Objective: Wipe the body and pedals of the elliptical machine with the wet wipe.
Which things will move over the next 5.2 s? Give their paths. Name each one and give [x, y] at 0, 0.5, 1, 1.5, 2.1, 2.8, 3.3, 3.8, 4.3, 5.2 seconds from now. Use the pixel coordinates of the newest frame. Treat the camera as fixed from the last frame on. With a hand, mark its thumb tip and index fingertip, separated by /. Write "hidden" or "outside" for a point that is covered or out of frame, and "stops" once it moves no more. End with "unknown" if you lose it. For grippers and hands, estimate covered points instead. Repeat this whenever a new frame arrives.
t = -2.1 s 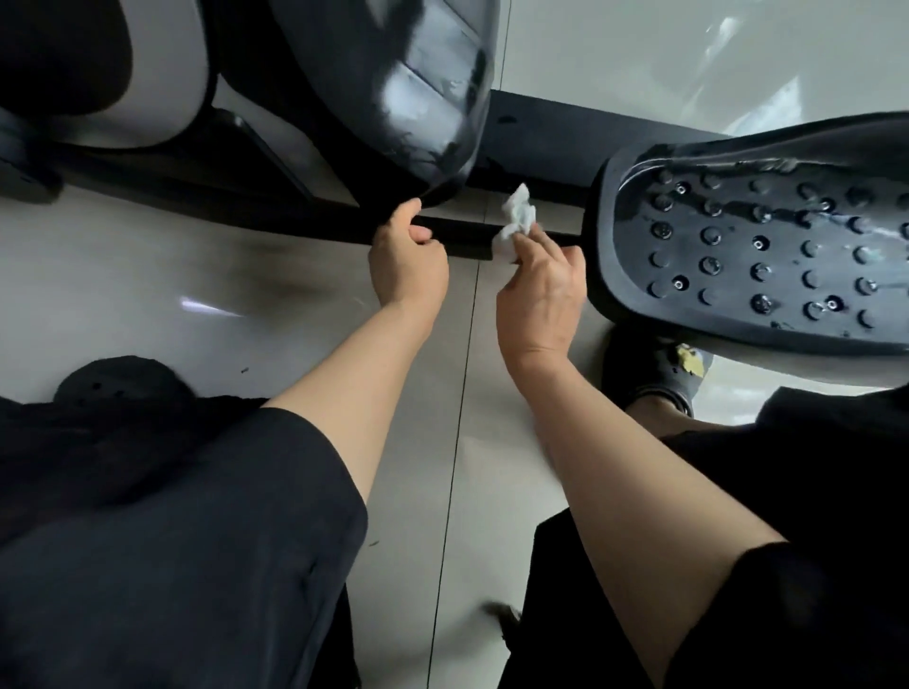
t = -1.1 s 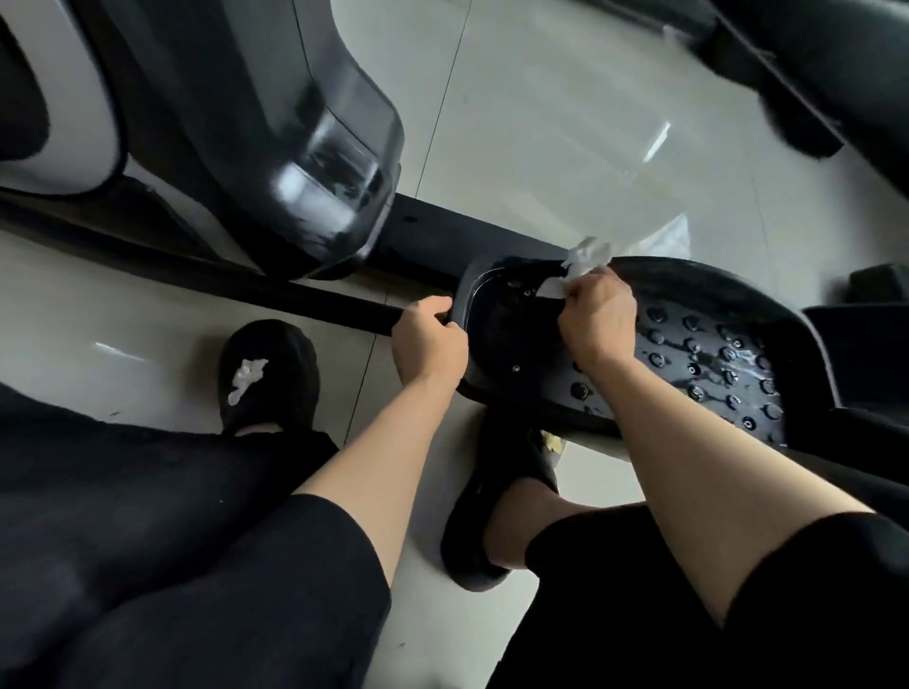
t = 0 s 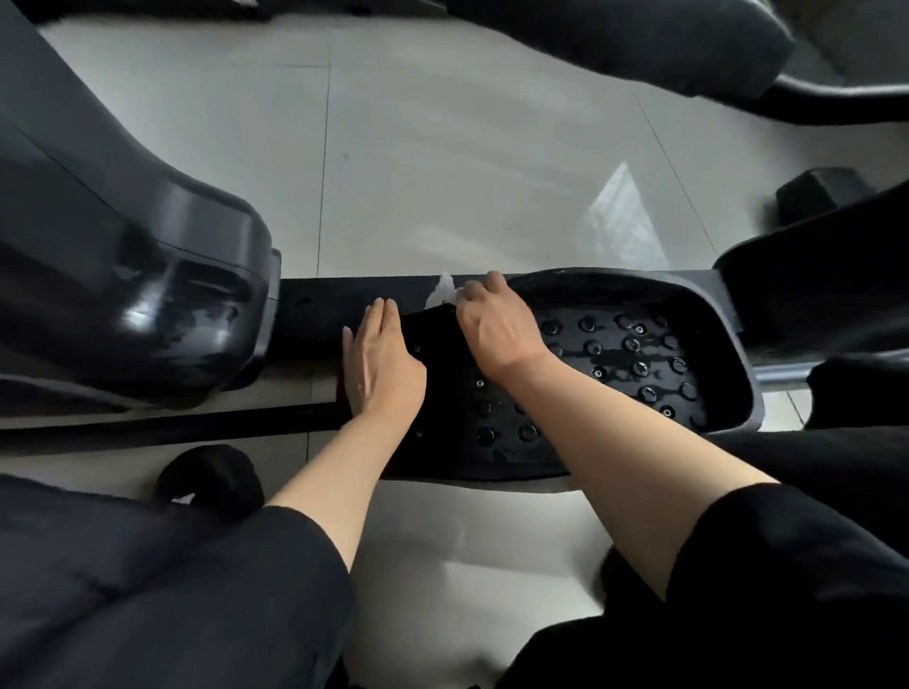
white wet wipe: [443, 291] [560, 256] [682, 283] [699, 294] [717, 388] [641, 425] [663, 417] [636, 422] [644, 429] [513, 483]
left hand: [387, 349]/[376, 290] [512, 326]/[530, 257] [572, 317]/[608, 246] [623, 320]/[654, 255] [610, 367]/[636, 323] [545, 445]/[561, 444] [514, 483]/[528, 448] [473, 504]/[492, 442] [478, 505]/[490, 437] [482, 483]/[512, 448]
right hand: [480, 321]/[474, 334] [575, 265]/[562, 273] [701, 296]/[689, 301] [698, 305]/[709, 311] [755, 376]/[753, 395] [684, 433]/[676, 438] [676, 441]/[668, 462] [652, 431]/[653, 457] [674, 439]/[668, 463] [527, 503]/[528, 489]

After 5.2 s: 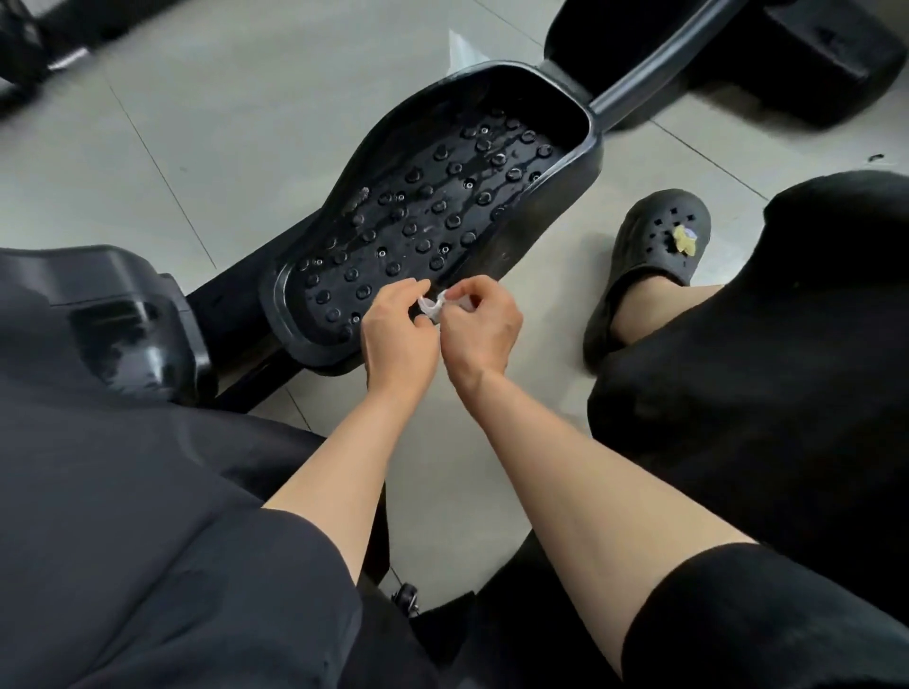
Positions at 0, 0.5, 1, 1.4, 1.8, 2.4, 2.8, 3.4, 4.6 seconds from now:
white wet wipe: [433, 305] [487, 282] [512, 217] [510, 239] [507, 233] [511, 190] [538, 205] [586, 126] [340, 363]
left hand: [410, 320]/[421, 283] [407, 318]/[424, 279] [421, 295]/[435, 266] [455, 250]/[477, 227] [464, 240]/[481, 229] [482, 222]/[503, 215] [511, 190]/[532, 175] [543, 175]/[547, 162] [277, 372]/[289, 357]
right hand: [454, 314]/[443, 298] [491, 286]/[496, 279] [509, 243]/[517, 224] [498, 267]/[504, 252] [511, 252]/[504, 257] [514, 206]/[515, 195] [538, 222]/[533, 214] [599, 131]/[589, 128] [358, 369]/[349, 356]

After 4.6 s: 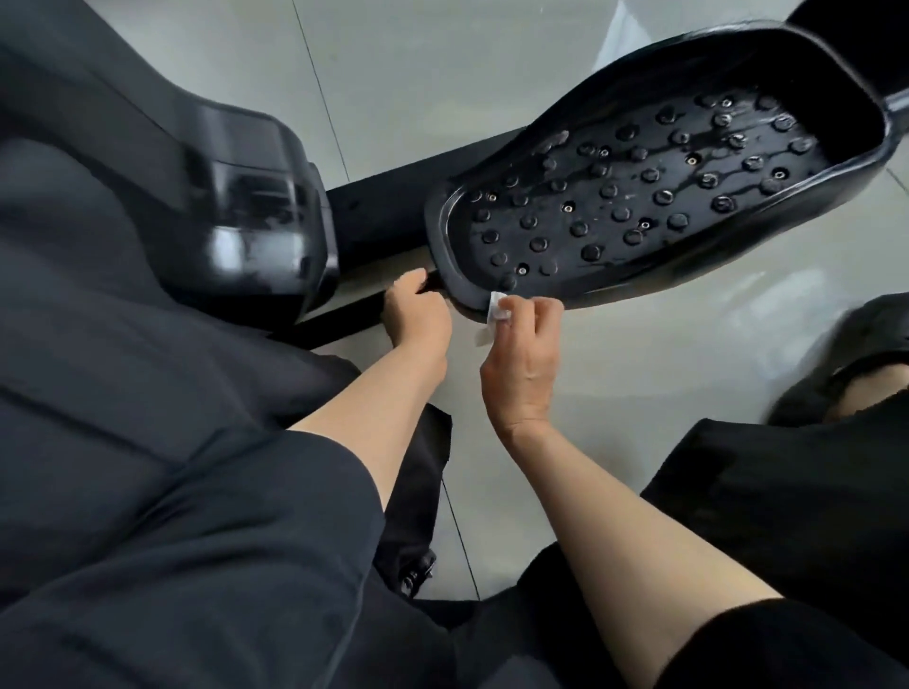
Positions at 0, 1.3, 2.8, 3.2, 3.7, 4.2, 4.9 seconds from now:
white wet wipe: [496, 314] [437, 266] hidden hidden [779, 42] [905, 72] outside
left hand: [425, 302]/[432, 290] [421, 269]/[432, 267] [522, 128]/[517, 84] [600, 98]/[601, 28] [746, 71]/outside [847, 91]/[812, 13] [844, 87]/[812, 12]
right hand: [516, 326]/[504, 309] [516, 276]/[496, 271] [614, 88]/[596, 107] [653, 76]/[622, 51] [818, 40]/[804, 61] outside/[878, 105] outside

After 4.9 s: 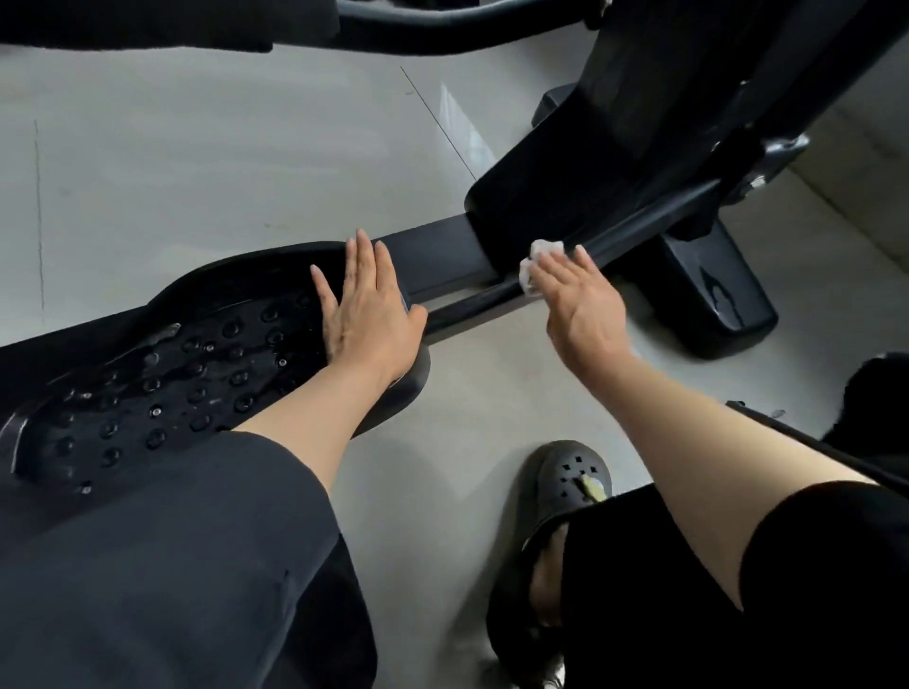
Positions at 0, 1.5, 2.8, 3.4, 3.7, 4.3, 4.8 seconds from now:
white wet wipe: [538, 263] [671, 224] [536, 266] [557, 256] [649, 199] [511, 270] [529, 221]
left hand: [409, 299]/[370, 237] [549, 280]/[543, 256] [399, 286]/[431, 263] [459, 287]/[477, 279] [513, 267]/[522, 255] [502, 285]/[499, 242] [522, 180]/[532, 166]
right hand: [556, 284]/[537, 281] [670, 247]/[674, 235] [539, 284]/[525, 277] [582, 267]/[565, 269] [679, 199]/[661, 198] [528, 258]/[525, 272] [554, 216]/[532, 200]

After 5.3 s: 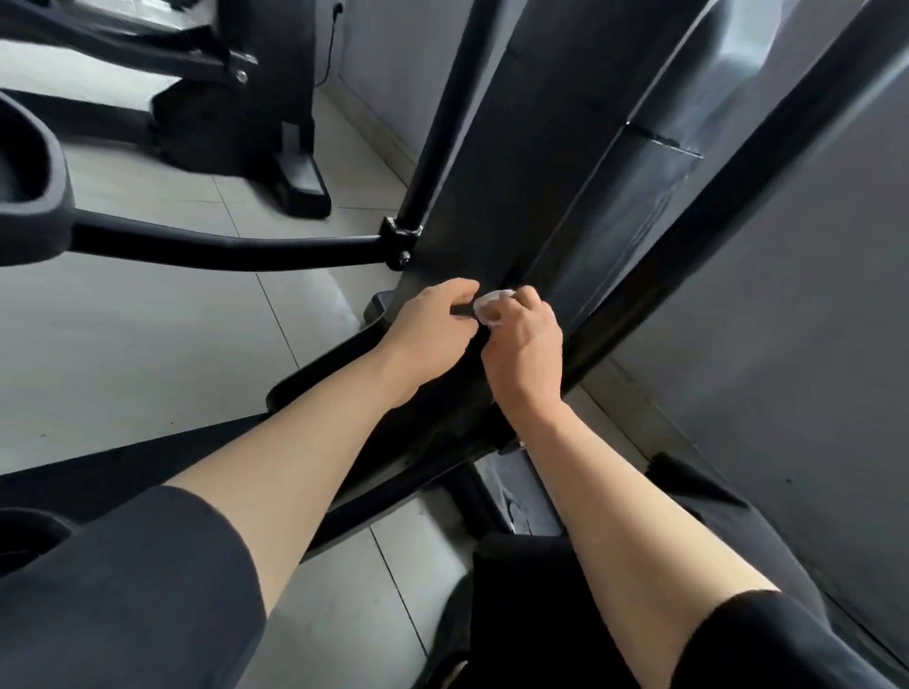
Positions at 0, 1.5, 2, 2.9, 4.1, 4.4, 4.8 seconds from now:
white wet wipe: [491, 305] [322, 472] [344, 481] [391, 502] [590, 382] [633, 306] [700, 256]
left hand: [468, 318]/[482, 278] [249, 516]/[262, 486] [320, 490]/[338, 492] [202, 559]/[257, 520] [554, 415]/[562, 353] [581, 349]/[580, 299] [642, 299]/[652, 264]
right hand: [510, 333]/[485, 306] [334, 466]/[342, 477] [358, 494]/[332, 499] [399, 531]/[387, 518] [589, 407]/[584, 386] [647, 302]/[639, 298] [714, 283]/[729, 237]

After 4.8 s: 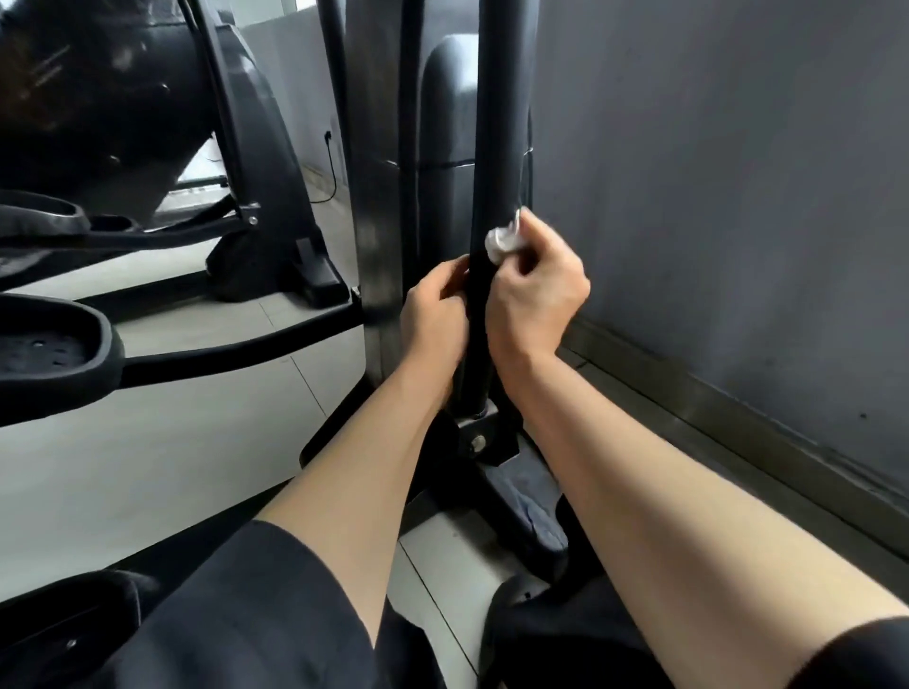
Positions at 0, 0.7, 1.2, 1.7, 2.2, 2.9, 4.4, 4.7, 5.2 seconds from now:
white wet wipe: [503, 241] [496, 354] [506, 304] [506, 200] [522, 23] [488, 362] [385, 408] [374, 445] [376, 467]
left hand: [468, 292]/[482, 260] [457, 295]/[474, 261] [468, 286]/[486, 260] [473, 184]/[488, 219] [465, 96]/[472, 103] [454, 403]/[463, 363] [368, 378]/[380, 352] [392, 407]/[368, 375] [384, 446]/[350, 409]
right hand: [522, 258]/[522, 217] [501, 353]/[490, 332] [508, 305]/[483, 315] [512, 205]/[489, 197] [525, 28]/[494, 35] [484, 367]/[471, 359] [389, 438]/[358, 411] [384, 448]/[351, 424] [383, 473]/[365, 489]

